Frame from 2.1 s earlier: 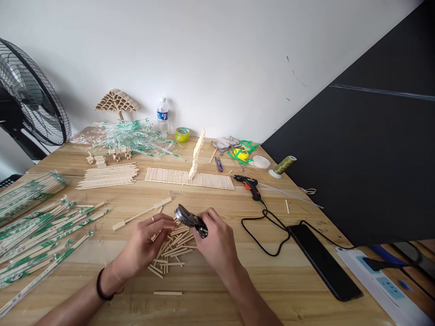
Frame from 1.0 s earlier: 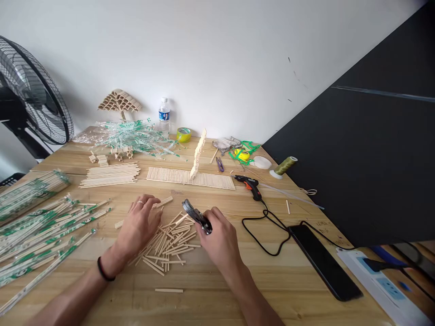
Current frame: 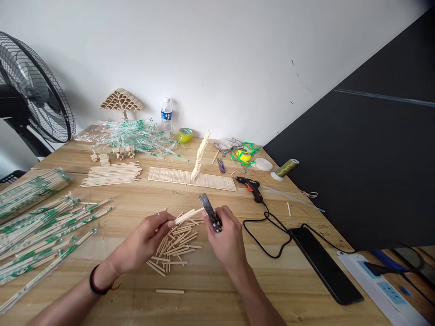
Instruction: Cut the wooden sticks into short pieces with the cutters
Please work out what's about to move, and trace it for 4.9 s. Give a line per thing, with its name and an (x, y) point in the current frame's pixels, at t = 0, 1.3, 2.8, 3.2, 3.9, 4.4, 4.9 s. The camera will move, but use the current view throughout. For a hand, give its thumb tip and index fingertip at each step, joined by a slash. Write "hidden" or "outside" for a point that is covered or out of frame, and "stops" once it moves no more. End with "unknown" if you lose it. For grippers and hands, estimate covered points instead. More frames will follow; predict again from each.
metal cutters with black handles: (211, 213) (206, 214) (210, 216) (218, 213) (207, 218) (204, 218) (200, 223)
left hand: (175, 223)/(172, 234) (177, 222)/(159, 238) (175, 233)/(167, 244) (174, 227)/(170, 239) (175, 227)/(172, 238) (174, 226)/(172, 236) (174, 226)/(173, 234)
right hand: (206, 212)/(212, 226) (205, 215)/(208, 225) (195, 224)/(193, 224) (199, 219)/(199, 223) (197, 219)/(196, 224) (197, 219)/(197, 225) (194, 223)/(197, 231)

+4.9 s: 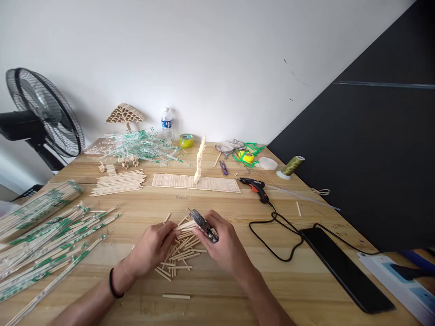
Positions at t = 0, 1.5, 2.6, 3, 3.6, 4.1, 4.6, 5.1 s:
metal cutters with black handles: (203, 225) (204, 215) (217, 211) (247, 205) (249, 205) (240, 214) (234, 203) (210, 228)
wooden stick measuring jig with thick ends: (165, 235) (126, 183) (156, 230) (155, 230) (156, 233) (150, 233) (148, 230) (145, 232)
long wooden stick: hidden hidden (176, 232) (198, 219) (195, 220) (192, 221) (185, 212) (181, 208)
left hand: (177, 230)/(178, 238) (143, 188)/(138, 192) (170, 228)/(173, 235) (167, 225)/(168, 233) (171, 231)/(166, 240) (170, 228)/(155, 242) (166, 222)/(155, 238) (162, 222)/(155, 237)
right hand: (197, 226)/(200, 234) (203, 222)/(205, 230) (202, 219)/(205, 223) (227, 209)/(227, 213) (226, 208)/(226, 213) (224, 212)/(225, 212) (223, 207)/(221, 215) (217, 233)/(212, 223)

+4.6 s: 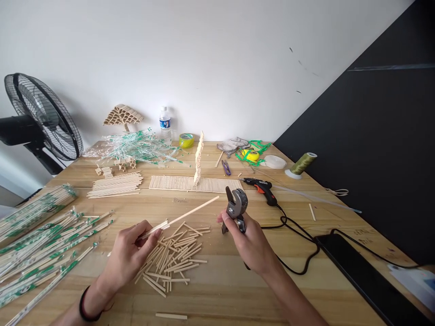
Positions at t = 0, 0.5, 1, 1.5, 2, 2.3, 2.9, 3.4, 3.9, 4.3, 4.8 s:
metal cutters with black handles: (236, 207) (209, 236) (194, 260) (190, 263) (197, 237) (199, 236) (184, 266) (185, 267) (182, 252) (195, 259) (210, 241)
wooden stick measuring jig with thick ends: (139, 238) (136, 241) (153, 261) (155, 270) (142, 242) (138, 233) stops
long wooden stick: (181, 217) (177, 213) (217, 252) (215, 249) (208, 217) (205, 215) (187, 229) (189, 229) (174, 213) (188, 226) (201, 223)
left hand: (159, 230)/(148, 247) (154, 230)/(148, 246) (168, 258)/(175, 255) (169, 263)/(174, 257) (161, 233)/(159, 245) (154, 219)/(156, 215) (176, 272)/(187, 253) (175, 265)/(186, 255) (164, 241)/(172, 232) (167, 242)/(178, 247) (153, 223)/(154, 219)
right hand: (223, 212)/(221, 220) (217, 241)/(211, 230) (208, 255)/(198, 233) (201, 254)/(197, 246) (207, 247)/(208, 244) (207, 246)/(209, 247) (192, 275)/(191, 260) (188, 275)/(190, 259) (194, 265)/(196, 255) (203, 259)/(193, 231) (208, 245)/(201, 217)

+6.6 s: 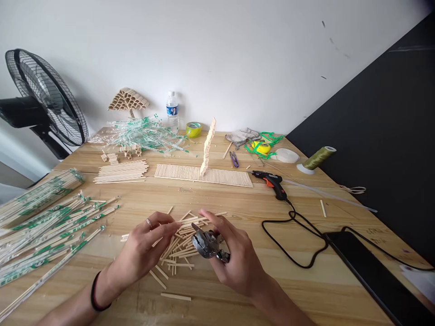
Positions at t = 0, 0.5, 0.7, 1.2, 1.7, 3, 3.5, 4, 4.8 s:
metal cutters with black handles: (209, 244) (211, 228) (208, 227) (204, 233) (203, 230) (195, 237) (193, 248) (191, 252) (195, 233)
wooden stick measuring jig with thick ends: (156, 231) (156, 224) (156, 225) (159, 240) (158, 240) (146, 219) stops
long wooden stick: (200, 217) (194, 206) (195, 207) (208, 226) (204, 222) hidden hidden hidden hidden
left hand: (169, 231)/(182, 228) (163, 223)/(174, 219) (162, 225)/(174, 220) (166, 242)/(183, 235) (167, 239)/(182, 235) (170, 237)/(185, 216) (167, 250)/(198, 232) (179, 253)/(195, 238) (161, 215)/(167, 214)
right hand: (212, 247)/(201, 213) (217, 234)/(212, 226) (216, 233)/(212, 225) (210, 237)/(207, 226) (212, 236)/(208, 235) (202, 250)/(202, 247) (200, 256)/(195, 245) (193, 260)/(191, 248) (204, 243)/(204, 238)

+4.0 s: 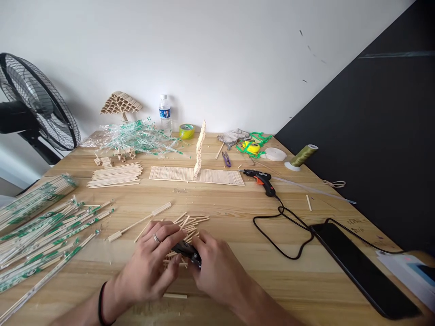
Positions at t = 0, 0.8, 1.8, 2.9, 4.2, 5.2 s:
metal cutters with black handles: (187, 252) (190, 233) (192, 231) (203, 221) (201, 227) (199, 229)
wooden stick measuring jig with thick ends: (140, 222) (140, 222) (140, 222) (149, 220) (155, 238) (150, 241)
left hand: (174, 253)/(189, 237) (156, 216)/(162, 216) (164, 235)/(180, 239) (158, 214)/(162, 217) (170, 230)/(168, 244) (171, 230)/(166, 245)
right hand: (189, 259)/(186, 247) (199, 242)/(199, 238) (202, 239)/(203, 235) (208, 226)/(211, 230) (206, 228)/(208, 235) (205, 230)/(207, 237)

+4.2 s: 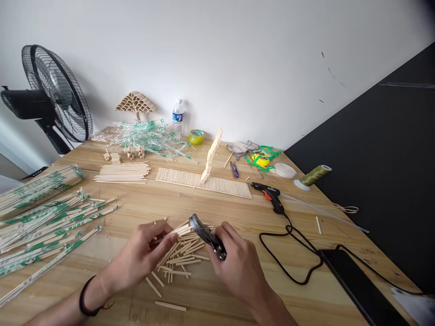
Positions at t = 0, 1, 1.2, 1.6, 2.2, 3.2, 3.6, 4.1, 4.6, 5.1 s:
metal cutters with black handles: (207, 235) (204, 238) (213, 234) (210, 234) (209, 236) (216, 232) (219, 230) (213, 227) (214, 217) (217, 211)
wooden stick measuring jig with thick ends: (160, 241) (155, 244) (158, 240) (156, 239) (155, 238) (156, 238) (156, 230) (134, 206) (116, 184) (121, 179)
left hand: (176, 234)/(172, 249) (177, 235)/(170, 250) (176, 232)/(171, 246) (174, 231)/(171, 244) (173, 229)/(171, 241) (173, 231)/(171, 241) (171, 227)/(174, 230) (152, 203)/(148, 201) (127, 183)/(130, 183) (135, 178)/(137, 184)
right hand: (212, 237)/(214, 245) (211, 239)/(212, 247) (214, 234)/(219, 245) (213, 237)/(216, 245) (213, 239)/(215, 246) (215, 234)/(222, 246) (217, 230)/(226, 244) (215, 230)/(220, 241) (216, 225)/(223, 239) (219, 220)/(224, 230)

